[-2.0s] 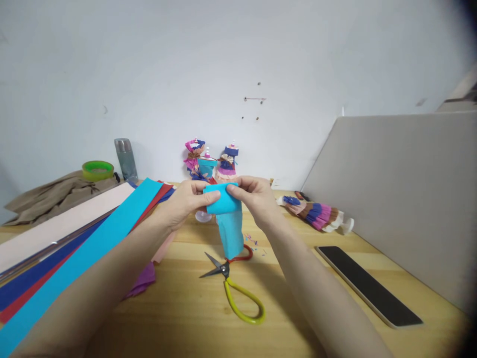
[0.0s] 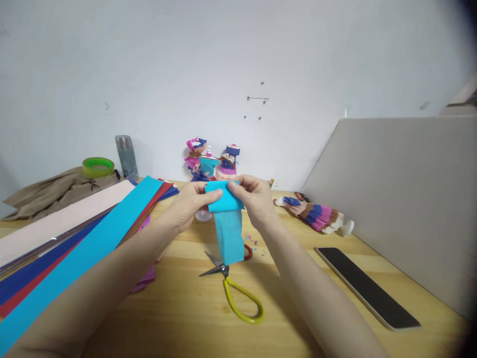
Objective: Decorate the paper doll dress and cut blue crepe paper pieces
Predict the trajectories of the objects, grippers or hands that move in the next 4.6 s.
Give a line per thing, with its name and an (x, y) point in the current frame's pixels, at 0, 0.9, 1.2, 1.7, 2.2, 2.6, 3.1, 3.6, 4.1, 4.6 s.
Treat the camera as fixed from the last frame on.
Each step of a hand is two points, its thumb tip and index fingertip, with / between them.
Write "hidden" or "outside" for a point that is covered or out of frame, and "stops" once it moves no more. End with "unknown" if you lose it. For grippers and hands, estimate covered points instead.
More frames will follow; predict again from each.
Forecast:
short turquoise crepe paper piece: (227, 214) (227, 212) (225, 216) (220, 213) (214, 216) (219, 213) (214, 211) (216, 195) (213, 205) (213, 208)
left hand: (227, 190)/(222, 199) (233, 198)/(217, 208) (229, 196)/(213, 209) (227, 199)/(219, 206) (223, 206)/(221, 210) (223, 210)/(222, 213) (222, 207)/(221, 207) (211, 212)/(207, 211) (213, 213)/(210, 212) (214, 197)/(208, 200)
right hand: (226, 184)/(229, 191) (231, 180)/(238, 193) (224, 188)/(226, 191) (226, 187)/(226, 189) (226, 191)/(225, 183) (224, 193)/(225, 196) (229, 184)/(227, 179) (235, 184)/(238, 188) (241, 176)/(246, 189) (254, 163)/(236, 193)

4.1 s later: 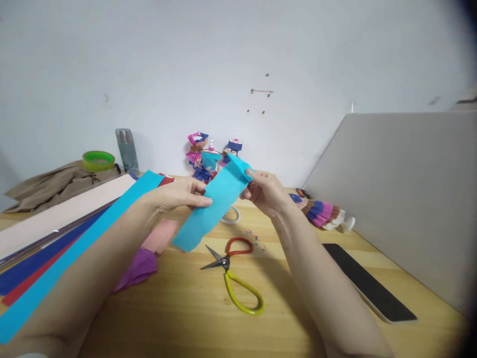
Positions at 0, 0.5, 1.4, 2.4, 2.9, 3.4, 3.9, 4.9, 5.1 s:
short turquoise crepe paper piece: (215, 199) (216, 202) (231, 213) (228, 191) (232, 198) (231, 199) (224, 194) (228, 201) (229, 199)
left hand: (216, 207)/(212, 206) (217, 190)/(210, 194) (230, 197)/(226, 200) (221, 196)/(220, 201) (224, 192)/(227, 194) (238, 193)/(237, 194) (231, 194)/(227, 196) (226, 212)/(228, 211) (223, 211)/(221, 213)
right hand: (244, 170)/(249, 184) (258, 156)/(239, 187) (237, 179)/(233, 183) (239, 175)/(243, 182) (239, 170)/(242, 177) (240, 171)/(240, 173) (241, 169)/(242, 176) (246, 169)/(248, 175) (250, 169)/(253, 175)

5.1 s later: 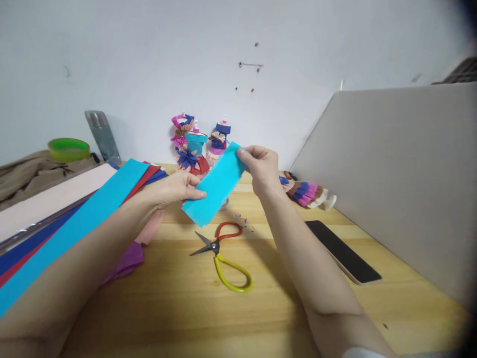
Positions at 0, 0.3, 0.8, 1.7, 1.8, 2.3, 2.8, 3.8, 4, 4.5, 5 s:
short turquoise crepe paper piece: (215, 185) (215, 185) (217, 186) (218, 185) (218, 184) (217, 184) (222, 188) (206, 166) (208, 171) (205, 180) (200, 175)
left hand: (209, 198)/(208, 200) (208, 194)/(207, 197) (208, 196)/(205, 198) (209, 197)/(206, 200) (210, 197)/(207, 200) (209, 197)/(203, 200) (211, 199)/(203, 202) (207, 166)/(201, 172) (211, 165)/(206, 172) (205, 161)/(203, 170) (203, 159)/(199, 165)
right hand: (237, 152)/(240, 158) (236, 154)/(239, 160) (233, 153)/(238, 161) (238, 151)/(240, 159) (238, 151)/(241, 158) (243, 151)/(243, 158) (243, 152)/(247, 157) (226, 149)/(217, 170) (213, 161)/(226, 173) (211, 165)/(217, 171) (208, 169)/(219, 158)

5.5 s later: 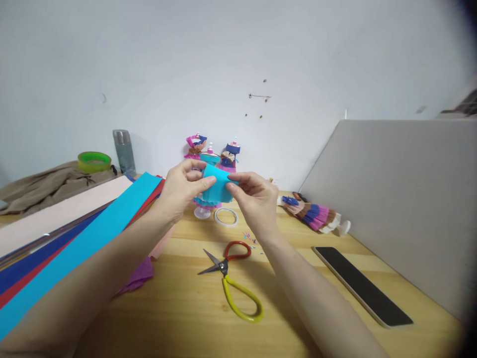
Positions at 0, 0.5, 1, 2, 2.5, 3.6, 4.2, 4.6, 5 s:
short turquoise crepe paper piece: (215, 186) (218, 186) (217, 191) (213, 210) (210, 212) (215, 196) (219, 190) (220, 198) (220, 204)
left hand: (220, 179)/(211, 167) (217, 180)/(218, 174) (214, 180)/(217, 181) (216, 185)/(214, 184) (217, 191)/(209, 196) (218, 195)/(214, 191) (215, 184)/(212, 183) (213, 189)/(216, 181) (207, 196)/(215, 188)
right hand: (227, 184)/(228, 180) (227, 184)/(228, 179) (229, 182)/(227, 183) (225, 188)/(230, 191) (224, 183)/(223, 187) (216, 194)/(214, 189) (224, 187)/(220, 180) (227, 192)/(224, 184) (226, 196)/(225, 192)

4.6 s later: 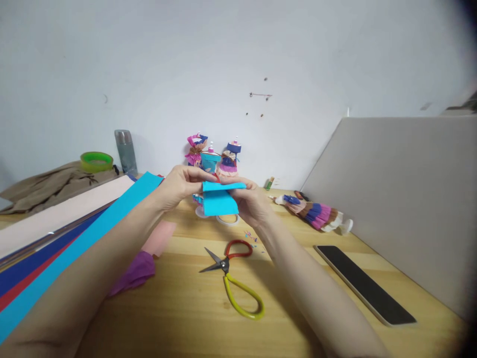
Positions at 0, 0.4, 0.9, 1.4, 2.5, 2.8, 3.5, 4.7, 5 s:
short turquoise crepe paper piece: (221, 197) (221, 203) (216, 207) (215, 208) (217, 198) (215, 196) (217, 188) stops
left hand: (214, 187)/(217, 180) (207, 195)/(216, 186) (219, 183)/(209, 200) (220, 196)/(202, 204) (221, 193)/(211, 197) (221, 202)/(218, 201) (221, 202)/(217, 195) (220, 193)/(210, 189) (222, 190)/(208, 193)
right hand: (228, 191)/(225, 183) (226, 194)/(225, 190) (220, 196)/(219, 197) (222, 194)/(218, 189) (216, 195)/(217, 199) (215, 193)/(216, 197) (213, 198)/(216, 198) (223, 186)/(222, 186) (222, 186)/(225, 190)

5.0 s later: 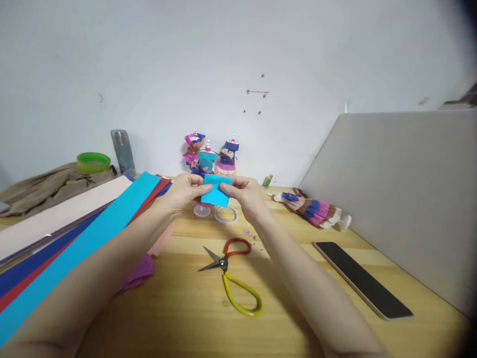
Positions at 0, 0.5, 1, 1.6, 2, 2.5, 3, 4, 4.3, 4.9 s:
short turquoise crepe paper piece: (216, 190) (210, 184) (215, 190) (209, 195) (213, 195) (206, 191) (205, 190) (222, 210) (230, 219) (229, 221)
scissors with red and yellow handles: (227, 271) (227, 271) (227, 271) (227, 271) (227, 271) (228, 272) (262, 225) (262, 211) (263, 222) (257, 222)
left hand: (219, 189)/(205, 193) (211, 183)/(201, 187) (216, 186)/(215, 192) (215, 188)/(214, 192) (215, 193)/(215, 197) (209, 189)/(211, 190) (209, 187)/(210, 190) (226, 207)/(225, 209) (235, 217)/(233, 220) (237, 217)/(233, 222)
right hand: (218, 185)/(222, 189) (225, 179)/(224, 184) (214, 189)/(215, 190) (215, 190)/(220, 195) (218, 188)/(225, 195) (238, 251)/(229, 254) (247, 225)/(250, 222) (266, 223)/(255, 207) (242, 221)/(253, 218) (240, 222)/(248, 220)

